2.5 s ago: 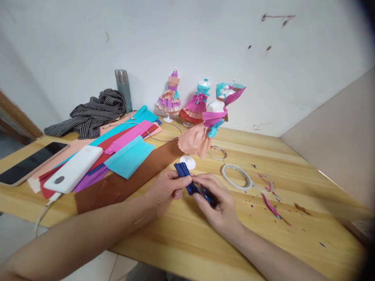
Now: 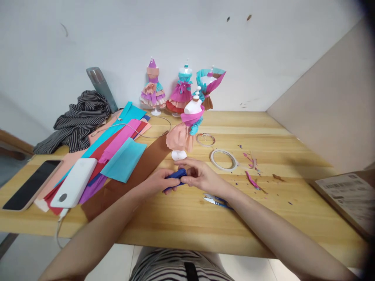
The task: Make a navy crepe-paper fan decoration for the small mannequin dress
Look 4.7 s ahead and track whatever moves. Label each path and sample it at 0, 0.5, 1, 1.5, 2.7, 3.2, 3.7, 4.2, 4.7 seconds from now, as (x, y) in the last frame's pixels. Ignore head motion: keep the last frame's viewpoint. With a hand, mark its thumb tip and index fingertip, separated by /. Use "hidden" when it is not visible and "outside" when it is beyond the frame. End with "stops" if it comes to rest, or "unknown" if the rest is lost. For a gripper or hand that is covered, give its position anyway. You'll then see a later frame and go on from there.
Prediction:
navy pleated crepe paper: (175, 179) (176, 170) (173, 178) stops
mannequin in peach skirt and magenta top: (187, 128) (187, 128) (187, 128) (187, 128) (202, 143) (197, 140) (194, 134) (194, 135) (177, 148)
left hand: (185, 182)/(178, 187) (180, 167)/(177, 169) (174, 173)/(171, 169) (168, 186)/(166, 190) (165, 162)/(165, 166) (174, 146)/(177, 149) (192, 123)/(188, 131) (189, 121)/(186, 132) (151, 158)/(145, 170)
right hand: (180, 179)/(174, 169) (180, 166)/(178, 167) (184, 171)/(178, 170) (180, 187)/(178, 183) (179, 158)/(178, 153) (185, 161)/(182, 158) unknown

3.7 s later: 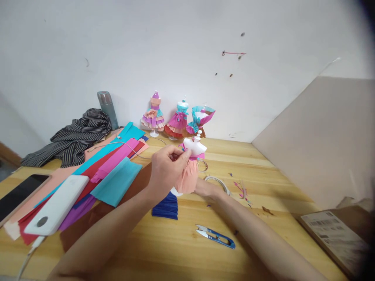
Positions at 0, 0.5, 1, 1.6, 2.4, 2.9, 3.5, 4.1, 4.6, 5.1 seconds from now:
mannequin in peach skirt and magenta top: (190, 164) (190, 164) (173, 172) (172, 177) (163, 186) (166, 191) stops
left hand: (189, 153)/(185, 160) (186, 152)/(183, 161) (147, 182)/(140, 195) (172, 220)/(170, 191) (167, 204)/(167, 207) (142, 182)/(145, 182) (143, 178)/(144, 181) (145, 183)/(148, 187) (145, 184)/(149, 185) (140, 183)/(146, 184)

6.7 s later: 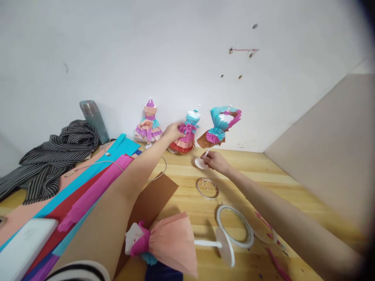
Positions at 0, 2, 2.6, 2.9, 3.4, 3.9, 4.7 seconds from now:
mannequin with teal-magenta collar and brown skirt: (219, 128) (175, 119) (176, 119) (176, 119) stops
mannequin with teal top and pink-red tiered skirt: (186, 134) (198, 133) (198, 133) (198, 133) (195, 133) stops
left hand: (186, 129)/(183, 127) (176, 145)/(173, 142) (174, 145)/(170, 143) unknown
right hand: (199, 158)/(199, 156) (167, 146)/(168, 143) (188, 156)/(189, 155) (201, 149)/(201, 147) unknown

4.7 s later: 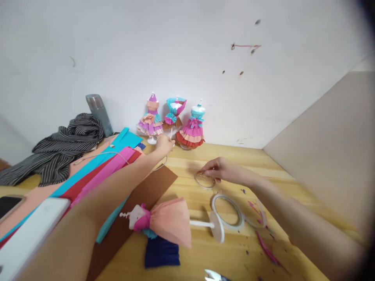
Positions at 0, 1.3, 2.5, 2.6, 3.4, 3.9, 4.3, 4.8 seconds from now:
blue thread snips: (217, 276) (217, 276) (217, 276) (217, 276) (217, 276) (231, 280) (298, 260) (285, 202)
mannequin in peach skirt and magenta top: (163, 221) (171, 242) (175, 212) (176, 208) stops
white tape roll: (227, 212) (227, 212) (227, 212) (227, 212) (227, 212) (230, 211) (236, 211) (225, 181)
left hand: (177, 140)/(173, 138) (103, 180)/(118, 192) (152, 249)/(154, 250) (151, 248)/(152, 249) (205, 247)/(205, 255) (216, 209)/(220, 221) (227, 213)/(227, 215) (220, 189)/(220, 189)
right hand: (205, 174)/(203, 176) (199, 273)/outside (180, 225)/(187, 246) (188, 221)/(189, 237) (252, 214)/(249, 215) outside (291, 254)/(293, 268) (278, 205)/(282, 214)

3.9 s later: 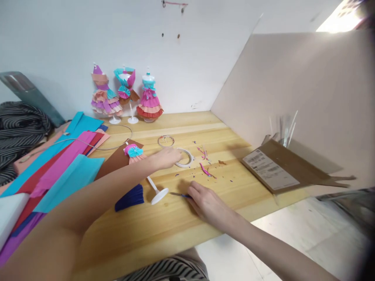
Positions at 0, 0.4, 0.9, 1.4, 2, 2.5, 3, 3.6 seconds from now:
blue thread snips: (184, 196) (214, 167) (215, 141) (219, 146) stops
white tape roll: (183, 158) (184, 155) (173, 136) (165, 137) (172, 143) (175, 146) (170, 154) (171, 149)
pink paper scraps: (205, 169) (205, 169) (205, 169) (205, 169) (201, 180) (180, 182) (191, 173) (194, 175)
left hand: (173, 159)/(175, 165) (177, 157)/(177, 158) (169, 142)/(169, 141) (161, 146)/(161, 145) (167, 151)/(168, 151) (168, 154)/(171, 155) (162, 162)/(170, 165) (164, 156)/(170, 158)
right hand: (189, 197)/(187, 200) (210, 165)/(212, 172) (212, 145)/(215, 149) (218, 161)/(222, 148) (200, 177)/(190, 158) (172, 173)/(174, 175) (192, 146)/(190, 150) (198, 143)/(190, 141)

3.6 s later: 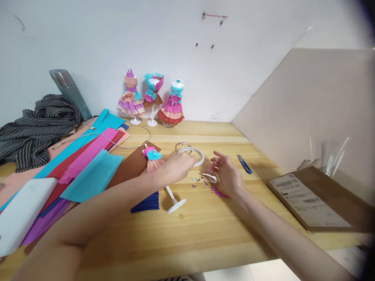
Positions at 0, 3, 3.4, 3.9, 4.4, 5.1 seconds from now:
white tape roll: (192, 157) (211, 176) stops
left hand: (184, 163)/(190, 166) (183, 190)/(184, 195) (186, 178)/(186, 187) (173, 180)/(159, 194) (146, 171)/(142, 191) unknown
right hand: (222, 155)/(212, 152) (263, 162)/(257, 160) (224, 151)/(218, 159) (226, 156)/(221, 156) (214, 161)/(214, 156) (243, 154)/(220, 141)

